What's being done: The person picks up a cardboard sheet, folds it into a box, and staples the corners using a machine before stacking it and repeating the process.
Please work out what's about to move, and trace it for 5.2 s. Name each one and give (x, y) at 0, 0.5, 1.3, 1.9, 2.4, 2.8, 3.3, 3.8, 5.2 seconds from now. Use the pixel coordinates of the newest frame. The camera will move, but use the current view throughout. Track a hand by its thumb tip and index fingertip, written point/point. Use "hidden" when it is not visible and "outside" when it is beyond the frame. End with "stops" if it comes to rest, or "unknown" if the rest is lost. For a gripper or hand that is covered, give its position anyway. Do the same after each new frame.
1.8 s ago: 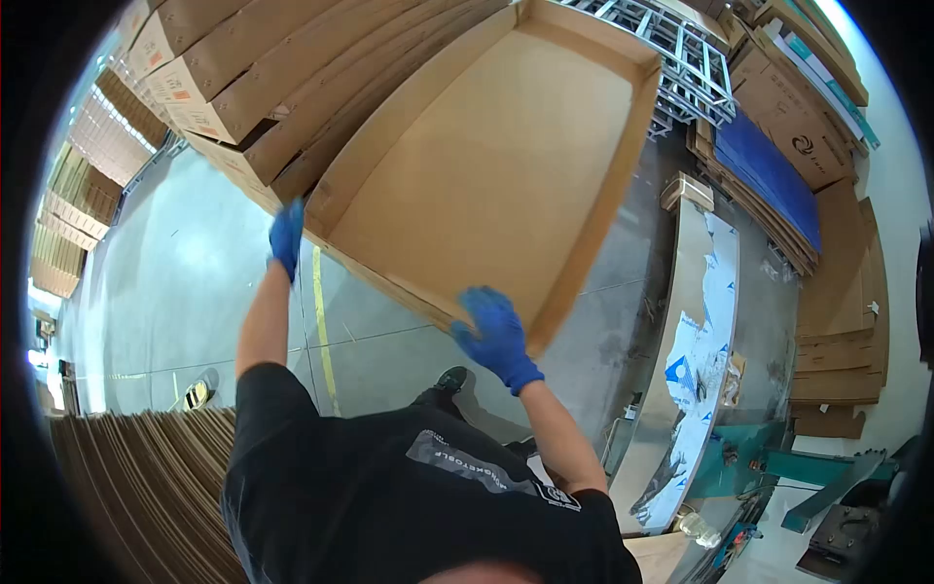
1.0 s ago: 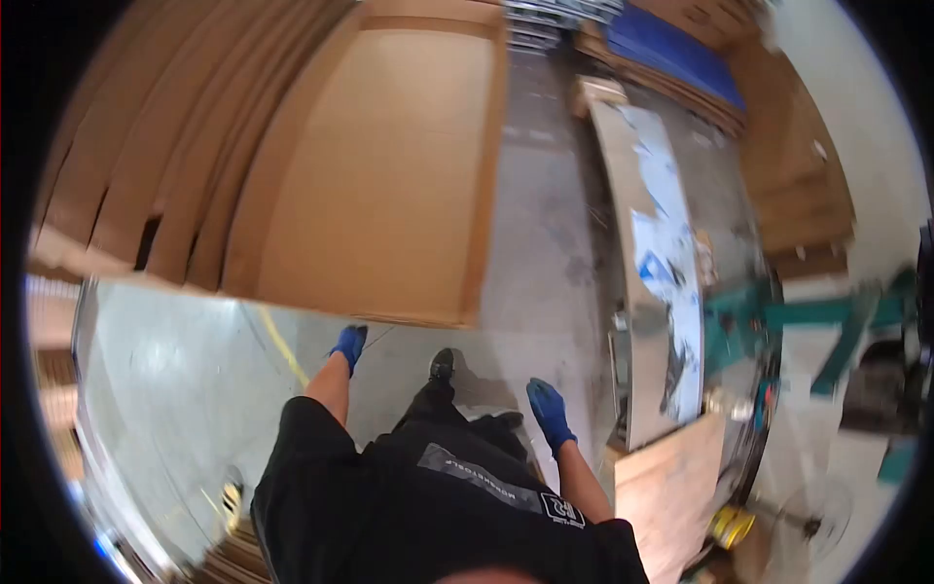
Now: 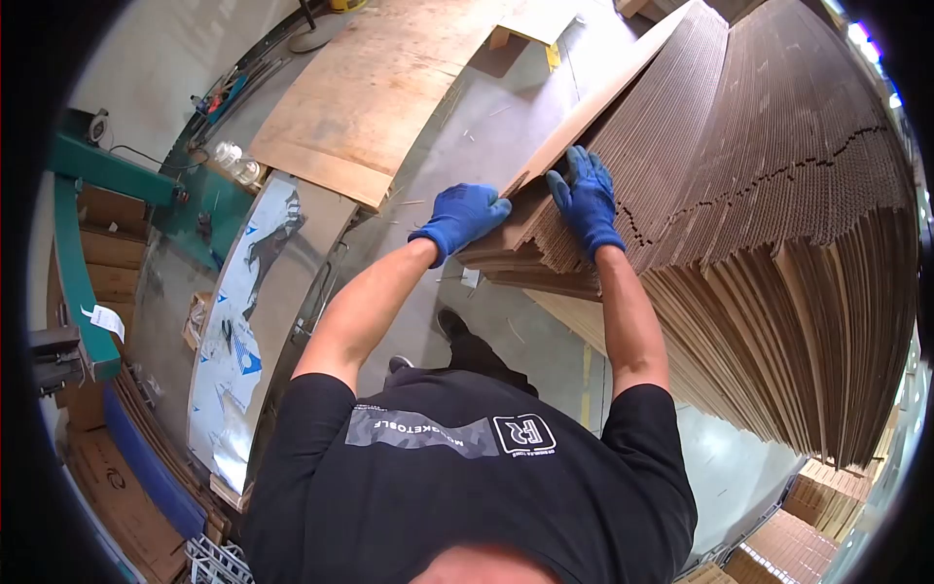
large brown cardboard box: (584, 117) (285, 341) (272, 386) (186, 375) (167, 284) (164, 288) (136, 349) (140, 380) (147, 428)
left hand: (510, 205)/(488, 204) (250, 405)/(242, 392) (254, 404)/(260, 394) (184, 409)/(174, 397) (113, 370)/(111, 348) (113, 340)/(113, 320) (126, 410)/(127, 386) (194, 307)/(187, 276) (93, 365)/(95, 360)
right hand: (553, 176)/(574, 152) (347, 229)/(350, 208) (306, 317)/(315, 296) (190, 249)/(206, 227) (171, 107)/(169, 111) (138, 134)/(143, 122) (119, 192)/(127, 190) (170, 425)/(159, 416) (131, 294)/(133, 299)

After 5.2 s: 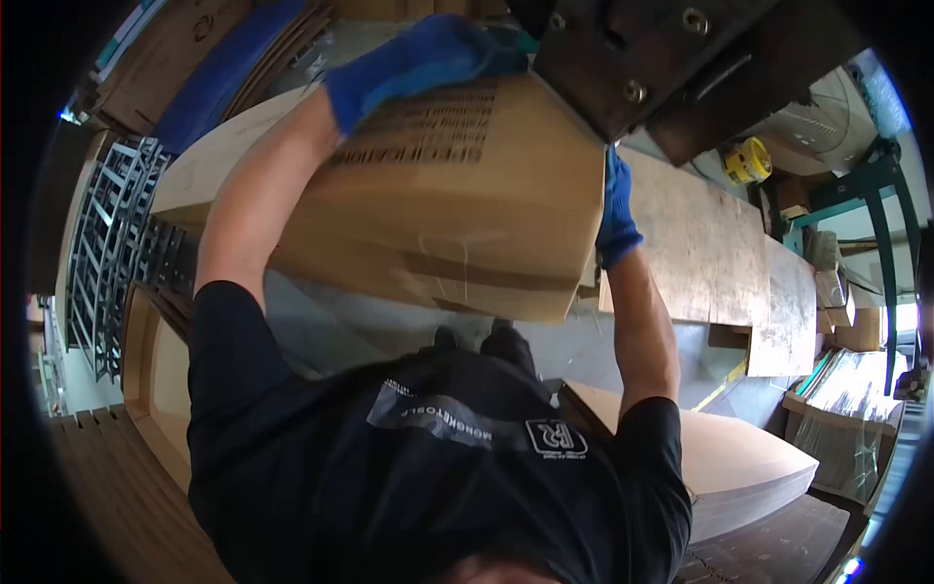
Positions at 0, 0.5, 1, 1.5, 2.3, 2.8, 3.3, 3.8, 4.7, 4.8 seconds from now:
large brown cardboard box: (423, 204) (411, 172) (422, 216) (556, 179) (566, 249) (550, 243) (553, 258) (598, 265) (628, 235) (623, 240)
left hand: (492, 56)/(492, 56) (375, 30)/(354, 44) (439, 82)/(395, 90) (154, 28)/(145, 36) (437, 152)/(450, 151) (468, 181)/(452, 163) (418, 202)/(436, 205) (507, 175)/(527, 174) (510, 141)/(518, 126) (499, 161)/(510, 146)
right hand: (597, 150)/(577, 139) (584, 127)/(569, 116) (612, 199)/(609, 172) (688, 322)/(690, 299) (595, 245)/(622, 239) (585, 266)/(607, 256) (583, 232)/(590, 227) (724, 229)/(737, 247) (762, 180)/(762, 191) (755, 180)/(755, 192)

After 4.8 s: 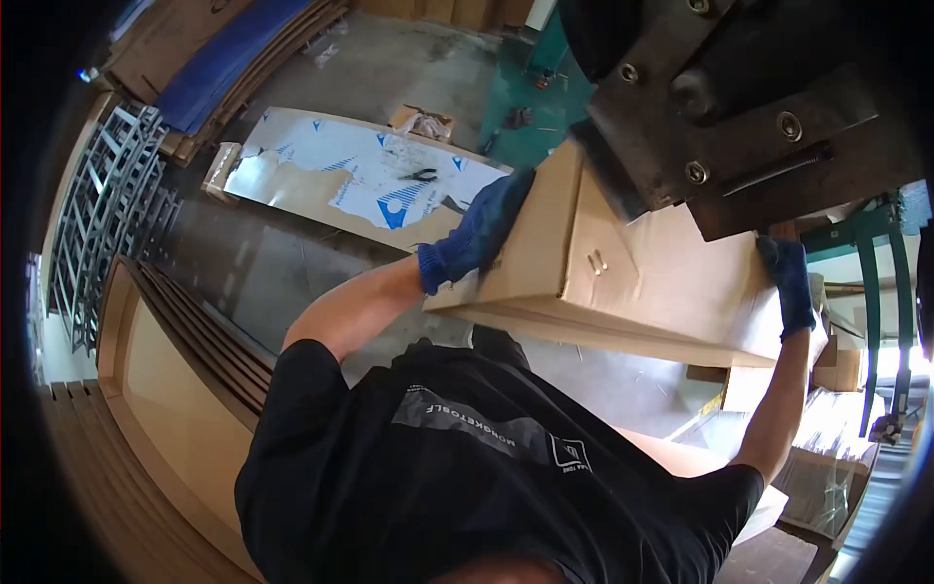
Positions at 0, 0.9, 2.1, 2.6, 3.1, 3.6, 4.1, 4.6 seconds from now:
large brown cardboard box: (628, 285) (635, 349) (423, 280) (420, 171) (422, 226) (406, 290) (234, 507) (220, 549)
left hand: (512, 190)/(524, 174) (555, 306)/(568, 292) (509, 223)/(507, 216) (441, 23)/(443, 29) (463, 82)/(423, 91) (509, 235)/(441, 236) (188, 566)/(177, 554) (284, 542)/(264, 540)
right hand: (763, 237)/(761, 247) (474, 365)/(464, 325) (613, 249)/(574, 246) (606, 167)/(587, 163) (579, 213)/(564, 203) (593, 277)/(584, 273) (349, 421)/(347, 412) (291, 516)/(273, 505)

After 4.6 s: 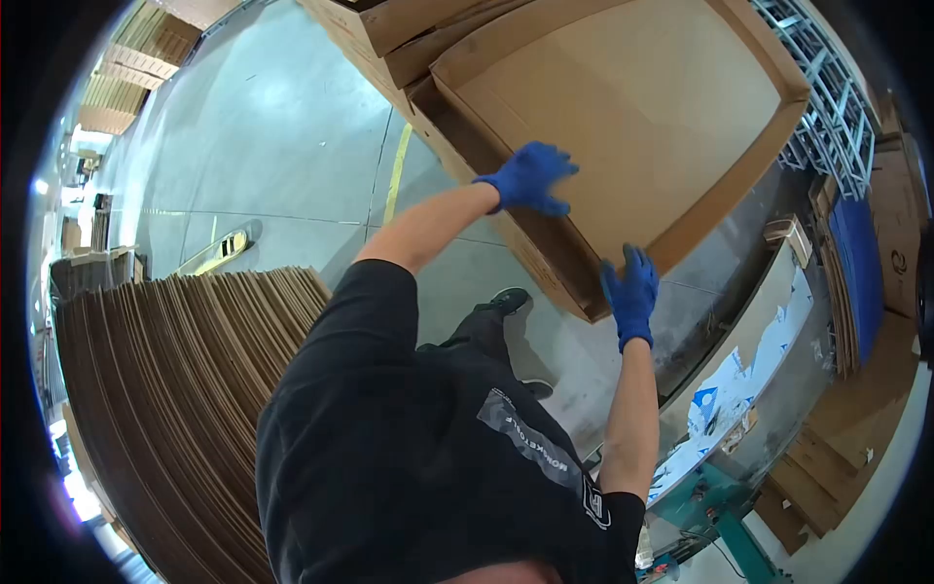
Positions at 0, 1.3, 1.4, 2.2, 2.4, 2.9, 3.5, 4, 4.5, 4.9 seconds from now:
large brown cardboard box: (635, 124) (860, 336) stops
large brown cardboard box: hidden outside outside outside outside (626, 552) (628, 535) outside outside outside
left hand: (566, 208)/(573, 169) (583, 496)/(591, 498) (548, 523)/(555, 529) outside (557, 583)/(557, 581) (733, 420)/(727, 393) (700, 449)/(684, 451) (701, 551)/(703, 551) (743, 572)/(738, 573) (740, 577)/(725, 580)
right hand: (606, 263)/(628, 246) (582, 523)/(595, 530) (550, 560)/(558, 569) (393, 575)/(380, 581) outside (605, 551)/(594, 562) (602, 532)/(584, 538) outside outside outside

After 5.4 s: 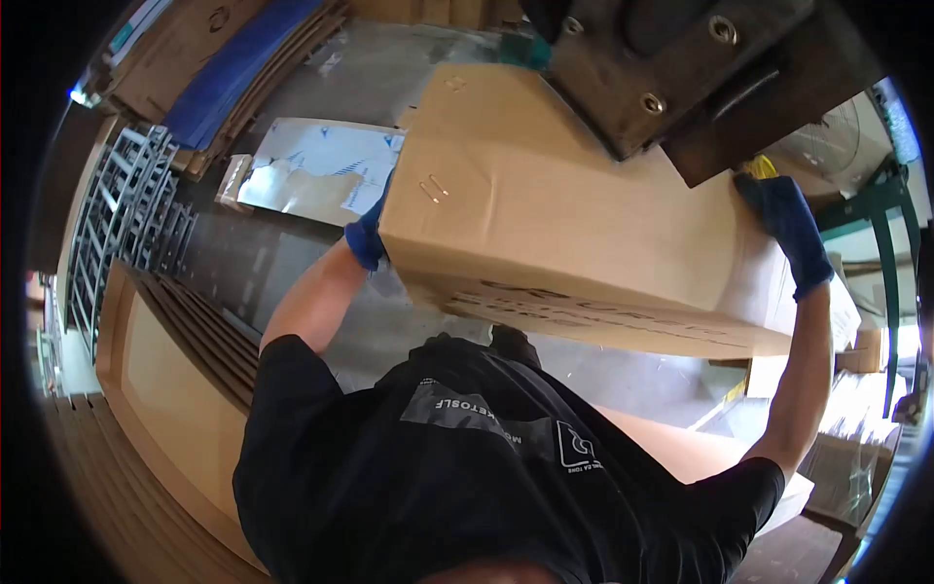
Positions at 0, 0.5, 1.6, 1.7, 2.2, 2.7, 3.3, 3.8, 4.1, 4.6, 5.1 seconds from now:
large brown cardboard box: (584, 234) (617, 394) (399, 287) (387, 267) (412, 171) (395, 165) (479, 267) (586, 265) (580, 138) (545, 222) (558, 251)
left hand: (460, 168)/(481, 167) (639, 357)/(682, 314) (453, 219)/(453, 210) (459, 191)/(449, 179) (418, 40)/(413, 36) (360, 31)/(346, 37) (488, 126)/(432, 128) (157, 74)/(159, 69) (271, 185)/(277, 179) (478, 159)/(465, 144) (457, 213)/(453, 209)
right hand: (758, 208)/(764, 213) (468, 280)/(477, 262) (552, 239)/(551, 209) (566, 225)/(573, 193) (603, 127)/(602, 107) (586, 135)/(583, 114) (688, 316)/(693, 299) (881, 344)/(900, 347) (860, 312)/(865, 291) (587, 239)/(607, 232) (591, 241)/(612, 247)

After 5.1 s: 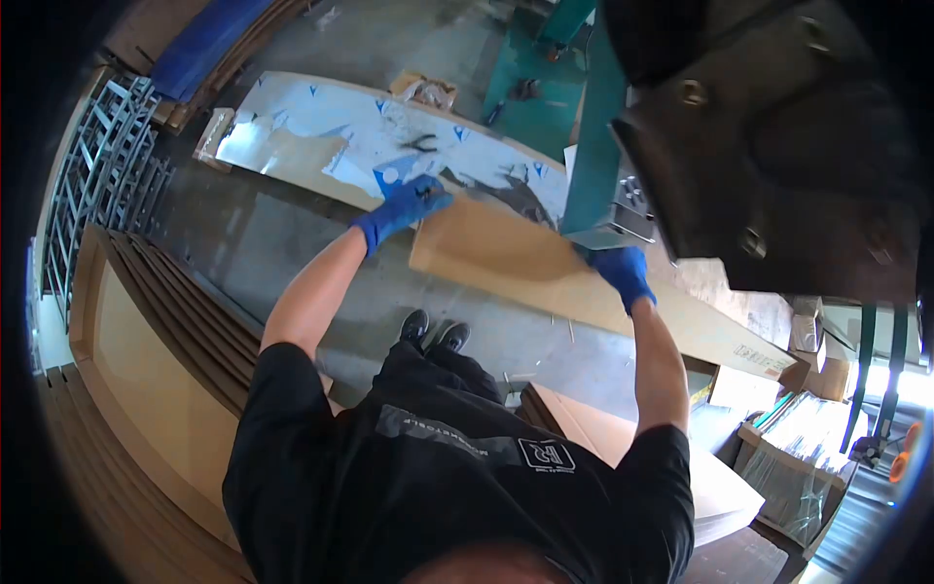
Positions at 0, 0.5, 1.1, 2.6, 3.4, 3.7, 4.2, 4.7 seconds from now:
large brown cardboard box: (555, 270) (638, 299) (642, 273) (391, 236) (407, 205) (413, 165) (391, 166) (364, 265)
left hand: (448, 206)/(443, 199) (577, 116)/(595, 97) (520, 166)/(538, 148) (503, 322)/(504, 294) (536, 114)/(527, 104) (501, 3)/(501, 12) outside (418, 201)/(375, 150)
right hand: (585, 252)/(605, 259) (777, 246)/(781, 266) (776, 237)/(770, 249) (561, 275)/(554, 277) (624, 217)/(613, 190) (640, 144)/(627, 124) (613, 143)/(604, 123) (598, 244)/(592, 234)

